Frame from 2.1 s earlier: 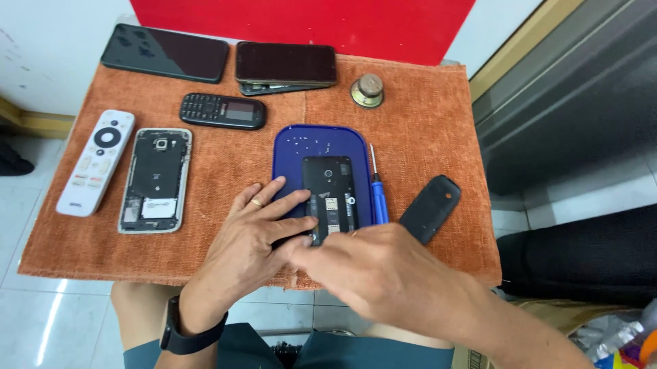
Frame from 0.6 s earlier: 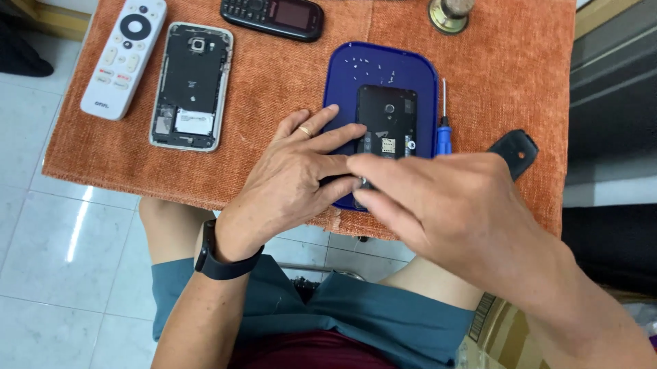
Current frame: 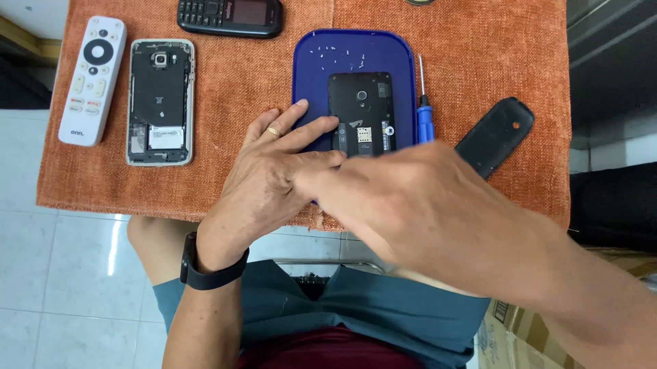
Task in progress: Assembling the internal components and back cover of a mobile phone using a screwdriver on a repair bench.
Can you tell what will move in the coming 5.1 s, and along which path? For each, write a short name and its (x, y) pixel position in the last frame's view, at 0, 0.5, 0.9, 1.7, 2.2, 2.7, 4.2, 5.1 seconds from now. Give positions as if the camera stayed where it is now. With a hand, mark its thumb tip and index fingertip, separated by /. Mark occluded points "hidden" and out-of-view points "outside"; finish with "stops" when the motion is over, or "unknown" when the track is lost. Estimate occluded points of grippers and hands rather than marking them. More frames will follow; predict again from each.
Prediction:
left hand: (334, 174)/(344, 160) (335, 179)/(345, 160) (342, 183)/(347, 158) (333, 174)/(339, 166) (336, 170)/(343, 160) (333, 171)/(345, 162) (311, 163)/(344, 165) (315, 163)/(344, 163)
right hand: (328, 183)/(333, 206) (356, 200)/(300, 197) (354, 203)/(299, 188) (326, 202)/(309, 182) (342, 201)/(319, 173) (340, 180)/(329, 166) (330, 234)/(284, 221) (384, 231)/(306, 218)

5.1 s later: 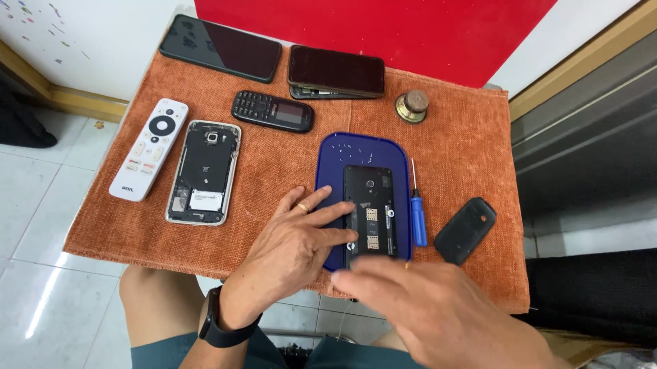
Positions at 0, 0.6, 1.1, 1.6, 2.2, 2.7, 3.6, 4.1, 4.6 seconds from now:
black precision screwdriver: hidden hidden (362, 253) hidden hidden (380, 264) hidden hidden (391, 256)
left hand: (335, 234)/(357, 236) (319, 235)/(350, 241) (330, 233)/(354, 239) (326, 234)/(352, 238) (327, 236)/(353, 237) (331, 235)/(356, 236) (343, 241)/(352, 234) stops
right hand: (397, 296)/(338, 281) (366, 270)/(334, 245) (348, 246)/(345, 239) (348, 272)/(332, 256) (362, 253)/(337, 243) (359, 270)/(345, 243) (354, 263)/(341, 244) (365, 282)/(335, 258) (370, 264)/(392, 264)

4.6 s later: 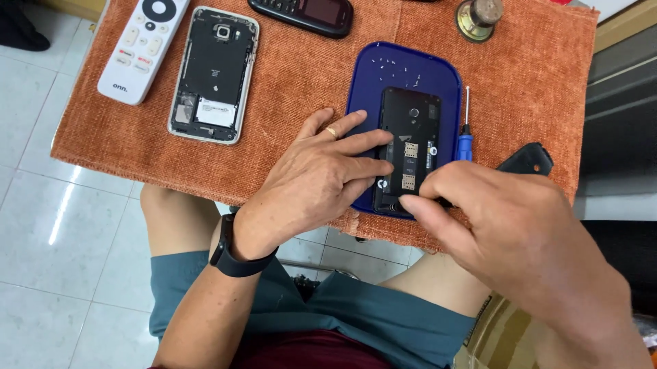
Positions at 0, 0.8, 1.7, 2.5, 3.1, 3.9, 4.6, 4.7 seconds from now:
right hand: (412, 207)/(439, 210) (408, 219)/(375, 186) (407, 232)/(371, 209) (406, 196)/(404, 176) (403, 193)/(390, 176) (391, 216)/(387, 196) (403, 218)/(371, 202) (410, 248)/(355, 231)

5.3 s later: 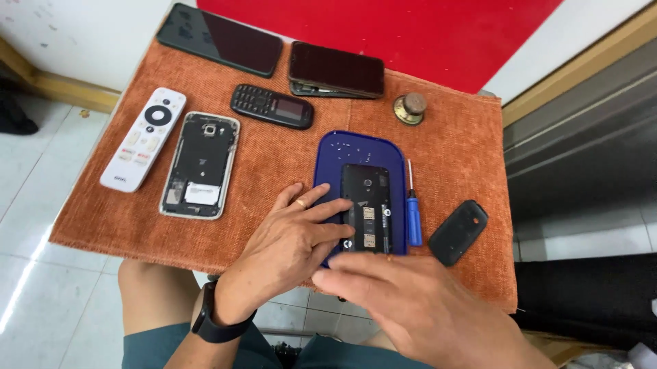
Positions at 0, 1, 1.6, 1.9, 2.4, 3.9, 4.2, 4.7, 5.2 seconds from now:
black precision screwdriver: hidden hidden (451, 200) (433, 142) (424, 141) (420, 152) (432, 177) (411, 195) (404, 198)
left hand: (339, 233)/(352, 233) (338, 234)/(352, 232) (339, 236)/(352, 234) (342, 239)/(354, 234) (342, 238)/(354, 233) (342, 239)/(354, 233) (343, 236)/(355, 233) (365, 215)/(356, 198) (358, 210)/(353, 208)
right hand: (352, 294)/(321, 277) (348, 260)/(348, 236) (430, 196)/(436, 182) (440, 131)/(455, 110) (429, 129)/(445, 110) (427, 139)/(431, 126) (441, 173)/(455, 138) (418, 191)/(430, 149) (410, 196)/(419, 155)

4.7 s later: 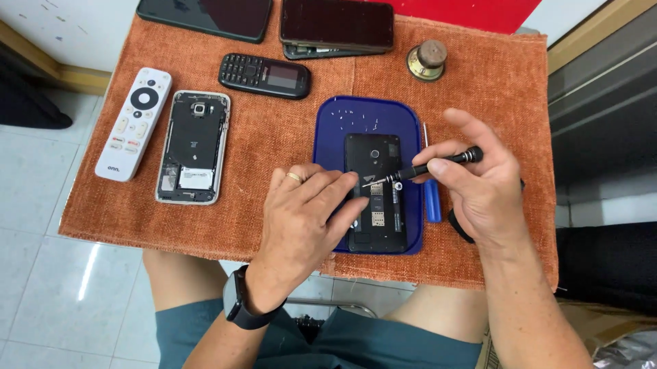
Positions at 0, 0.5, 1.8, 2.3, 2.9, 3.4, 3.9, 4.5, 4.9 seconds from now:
black precision screwdriver: (423, 169) (415, 173) (452, 200) (457, 246) (430, 254) (433, 253) (436, 252) (443, 251) (448, 251)
left hand: (368, 195)/(354, 177) (360, 191)/(353, 188) (356, 203)/(356, 196) (369, 215)/(364, 210) (371, 216)/(365, 209) (371, 217)/(370, 212) (377, 227)/(376, 213) (370, 222)/(369, 218) (371, 222)/(368, 220)
right hand: (431, 164)/(445, 113) (421, 170)/(433, 121) (450, 198)/(459, 153) (454, 246)/(447, 207) (446, 267)/(425, 238) (425, 263)/(404, 235) (419, 254)/(411, 224) (434, 269)/(396, 248) (424, 242)/(423, 222)

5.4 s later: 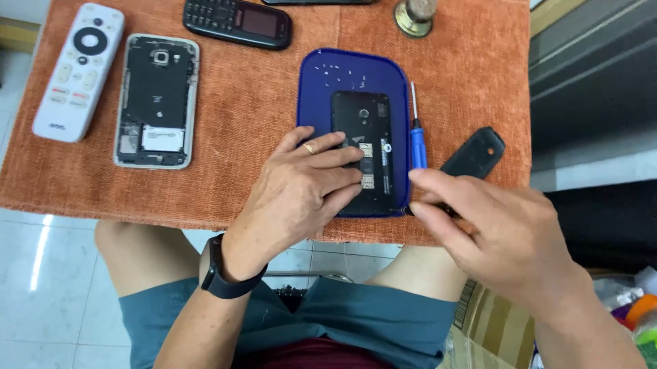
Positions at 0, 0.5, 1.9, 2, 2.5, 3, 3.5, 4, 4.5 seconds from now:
black precision screwdriver: (443, 208) hidden (447, 209) (420, 213) (414, 212) (408, 212) (438, 205) hidden hidden
left hand: (361, 183)/(358, 183) (360, 187)/(359, 182) (362, 185)/(359, 182) (362, 184)/(359, 182) (360, 185)/(357, 182) (360, 184)/(356, 181) (363, 184)/(362, 179) (368, 199)/(369, 181) (369, 195)/(370, 183)
right hand: (421, 201)/(418, 179) (416, 219)/(404, 200) (413, 193)/(424, 169) (411, 230)/(405, 184) (436, 231)/(395, 204) (423, 218)/(400, 187) (429, 197)/(421, 164) (425, 211)/(421, 184) (438, 219)/(418, 204)

